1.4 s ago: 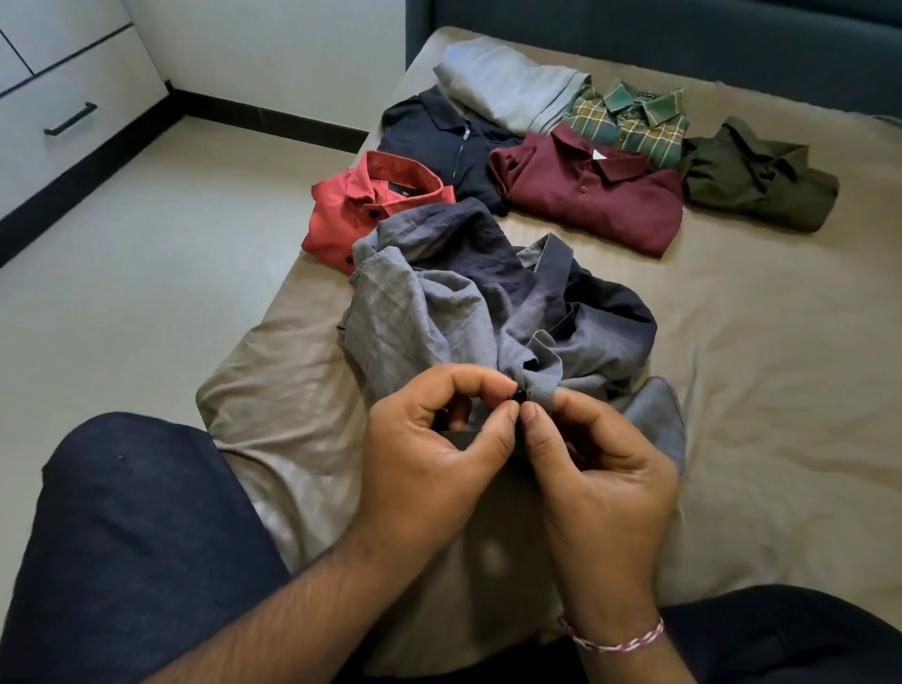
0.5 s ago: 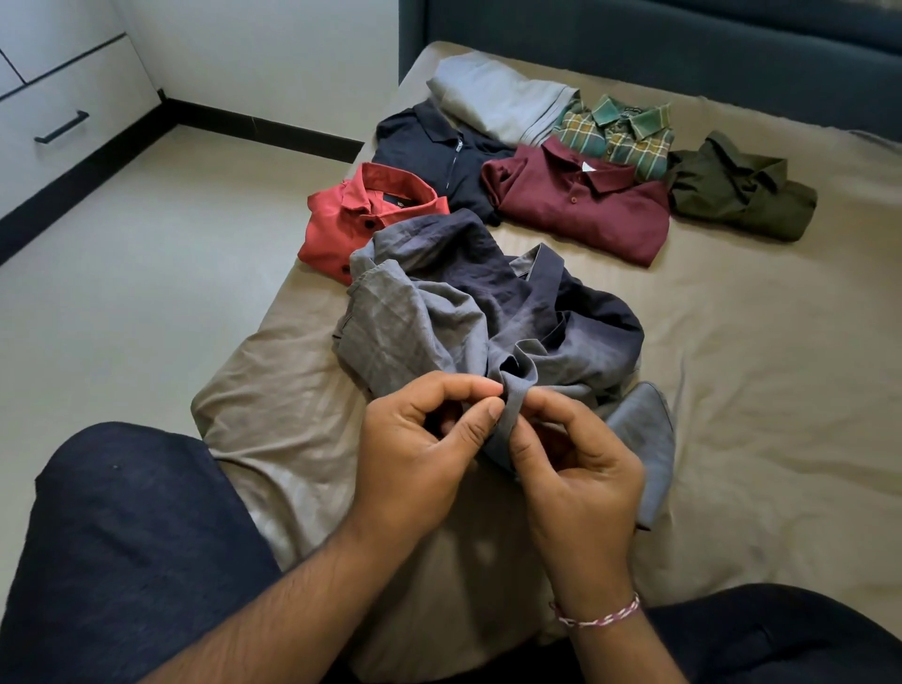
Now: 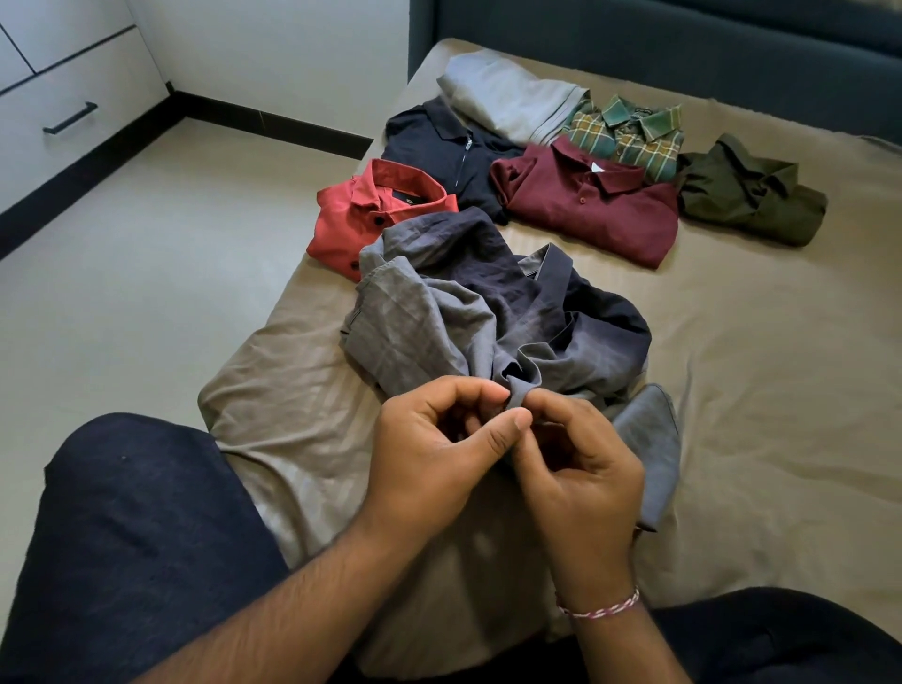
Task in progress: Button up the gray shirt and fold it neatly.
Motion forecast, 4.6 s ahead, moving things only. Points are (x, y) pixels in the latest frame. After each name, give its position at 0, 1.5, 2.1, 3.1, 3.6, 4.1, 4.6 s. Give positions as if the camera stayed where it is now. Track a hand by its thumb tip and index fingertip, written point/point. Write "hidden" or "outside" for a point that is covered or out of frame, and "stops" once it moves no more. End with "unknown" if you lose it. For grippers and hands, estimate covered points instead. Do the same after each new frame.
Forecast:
gray button-up shirt: (500, 327) (488, 324) (509, 333) (583, 280) (636, 298) (615, 294) (585, 293)
left hand: (518, 410)/(504, 395) (466, 391)/(487, 379) (431, 332)/(435, 320) (505, 132)/(509, 125) (607, 309)/(615, 300) (624, 331)/(619, 330) (601, 354)/(600, 349)
right hand: (512, 414)/(522, 398) (480, 428)/(495, 374) (508, 406)/(516, 411) (658, 242)/(667, 251) (737, 313)/(691, 274) (687, 351)/(718, 286) (645, 355)/(674, 302)

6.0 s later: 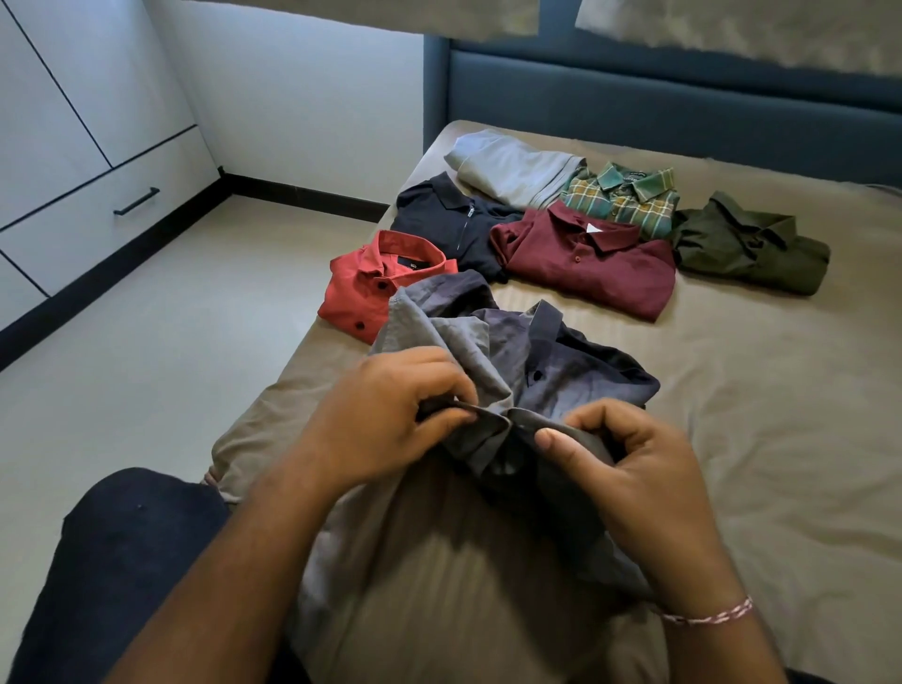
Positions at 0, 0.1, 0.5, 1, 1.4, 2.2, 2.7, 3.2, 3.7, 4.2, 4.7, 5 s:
gray button-up shirt: (514, 402) (512, 401) (501, 394) (521, 384) (543, 384) (519, 367) (514, 369) (504, 372) (504, 381) (514, 440) (489, 435) (494, 467)
left hand: (472, 409)/(473, 402) (437, 396)/(444, 392) (352, 308)/(362, 287) (534, 418)/(536, 408) (545, 422)/(550, 413) (537, 423)/(545, 418) (524, 416)/(525, 402) (514, 417)/(515, 416) (497, 408)/(497, 407) (504, 458)/(516, 397) (444, 379)/(431, 361) (535, 423)/(517, 352)
right hand: (539, 436)/(558, 444) (547, 445)/(570, 450) (613, 440)/(610, 447) (587, 443)/(567, 442) (581, 445)/(565, 440) (544, 425)/(550, 413) (541, 427)/(543, 403) (533, 431)/(528, 415) (520, 428)/(523, 421) (545, 406)/(566, 383) (405, 540)/(391, 516) (399, 572)/(387, 550)

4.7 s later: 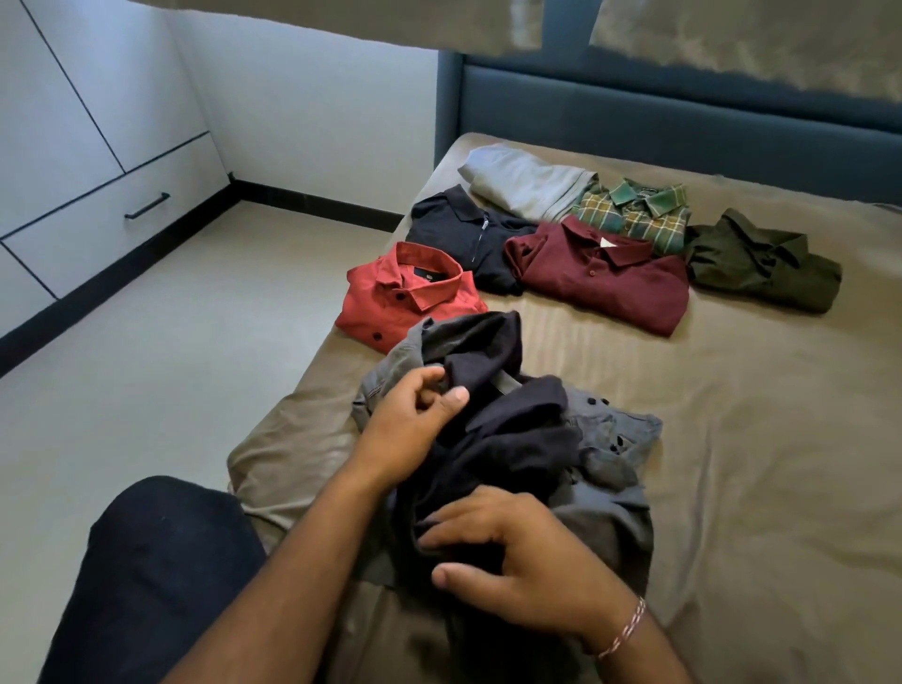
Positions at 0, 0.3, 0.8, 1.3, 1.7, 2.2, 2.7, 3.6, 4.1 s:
gray button-up shirt: (514, 451) (520, 484) (461, 455) (487, 449) (454, 423) (430, 444) (408, 457) (430, 488) (430, 474)
left hand: (467, 393)/(452, 374) (558, 440)/(539, 367) (338, 273)/(351, 263) (306, 367)/(243, 231) (282, 359)/(256, 318) (368, 384)/(375, 373) (264, 357)/(292, 355) (375, 459)/(385, 401) (319, 406)/(328, 382)
right hand: (434, 558)/(418, 532) (427, 590)/(413, 567) (485, 506)/(490, 430) (718, 363)/(716, 334) (545, 236)/(545, 183) (417, 497)/(403, 457) (496, 457)/(499, 468) (584, 438)/(562, 438) (565, 466)/(579, 409)

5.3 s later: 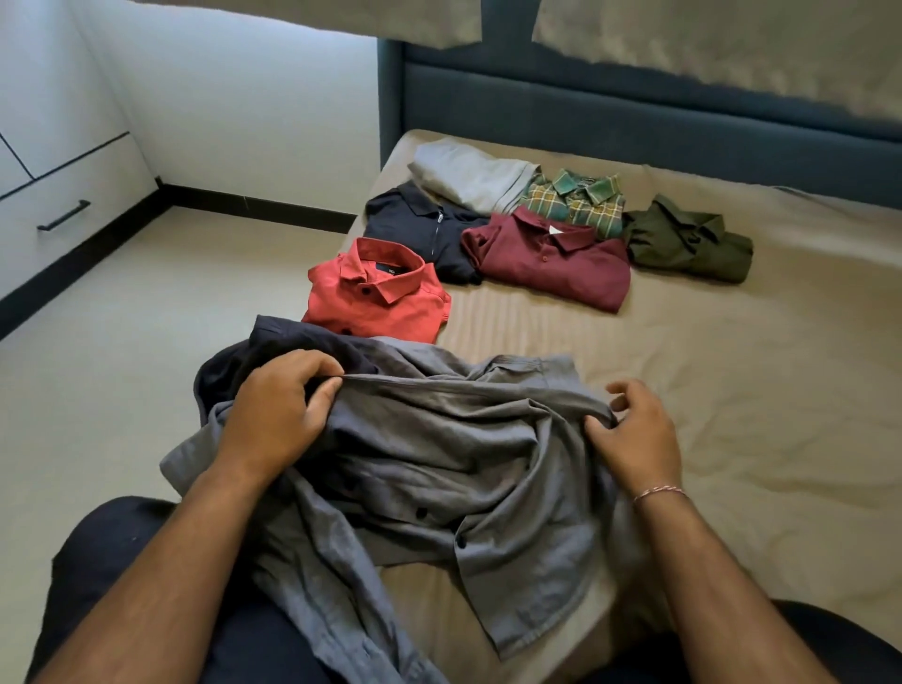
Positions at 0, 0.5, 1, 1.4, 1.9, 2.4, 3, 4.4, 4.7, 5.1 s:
gray button-up shirt: (423, 458) (423, 453) (420, 451) (423, 452) (474, 216) outside (613, 78) (506, 352) (498, 383) (498, 383)
left hand: (334, 380)/(340, 381) (325, 381)/(335, 375) (322, 383)/(330, 377) (311, 348)/(319, 341) outside unknown
right hand: (589, 423)/(605, 397) (613, 432)/(618, 438) (628, 412)/(628, 404) (638, 384)/(637, 370) outside unknown

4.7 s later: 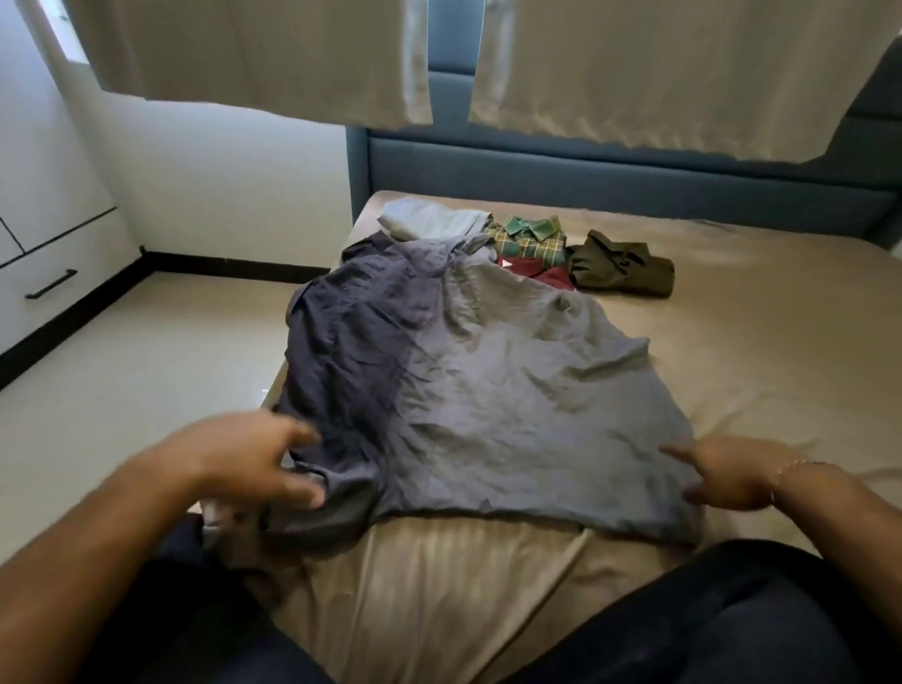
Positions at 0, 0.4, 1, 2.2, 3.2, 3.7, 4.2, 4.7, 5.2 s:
gray button-up shirt: (472, 395) (472, 395) (472, 395) (465, 357) (463, 344) (464, 334) (472, 405) (478, 423) (459, 409)
left hand: (320, 494)/(320, 437) (473, 438)/(468, 403) (412, 430)/(401, 394) (293, 409)/(304, 414) (404, 403)/(410, 368) (356, 357)/(352, 345) (347, 461)/(361, 429) (269, 409)/(260, 384) (269, 404)/(268, 404)
right hand: (674, 490)/(655, 440) (475, 439)/(482, 408) (545, 419)/(568, 388) (683, 455)/(678, 461) (601, 426)/(578, 393) (642, 407)/(625, 371) (676, 484)/(632, 453) (380, 487)/(367, 435) (309, 455)/(313, 434)

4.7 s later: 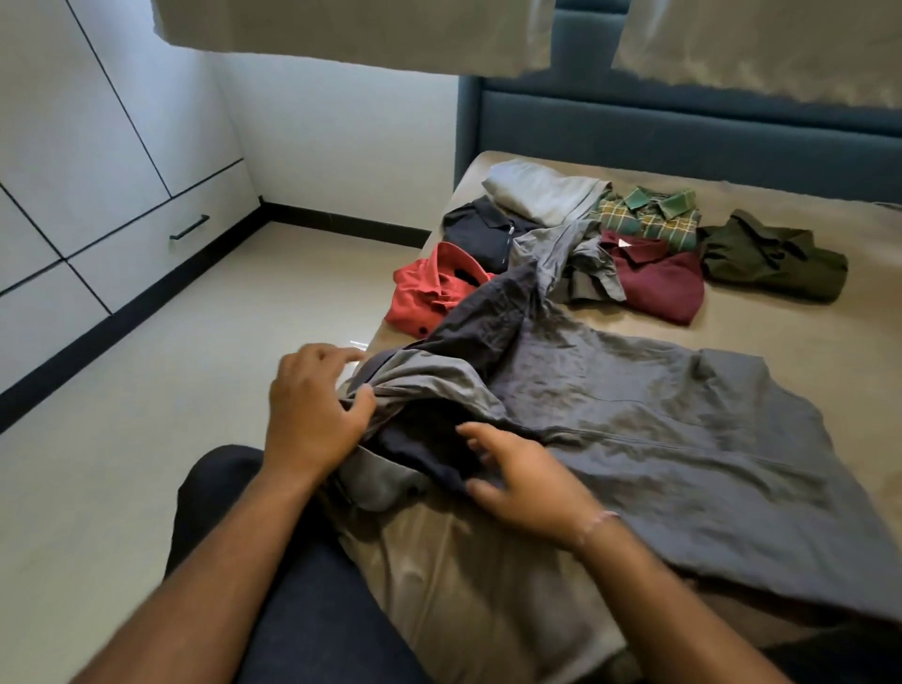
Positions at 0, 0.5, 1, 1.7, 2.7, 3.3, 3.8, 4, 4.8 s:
gray button-up shirt: (578, 430) (561, 413) (564, 417) (576, 421) (577, 426) (579, 422) (576, 427) stops
left hand: (365, 384)/(358, 356) (367, 381)/(366, 382) (491, 441)/(494, 380) (466, 397)/(466, 391) (460, 445)/(473, 388) (446, 405)/(464, 385) (427, 448)/(436, 440) (450, 460)/(433, 458) (584, 480)/(585, 426)
right hand: (466, 482)/(458, 424) (401, 441)/(406, 417) (656, 431)/(641, 416) (867, 465)/(840, 453) (861, 477)/(862, 499) (841, 494)/(835, 491) (832, 471)/(846, 513) (831, 501)/(844, 493) (613, 446)/(611, 404)

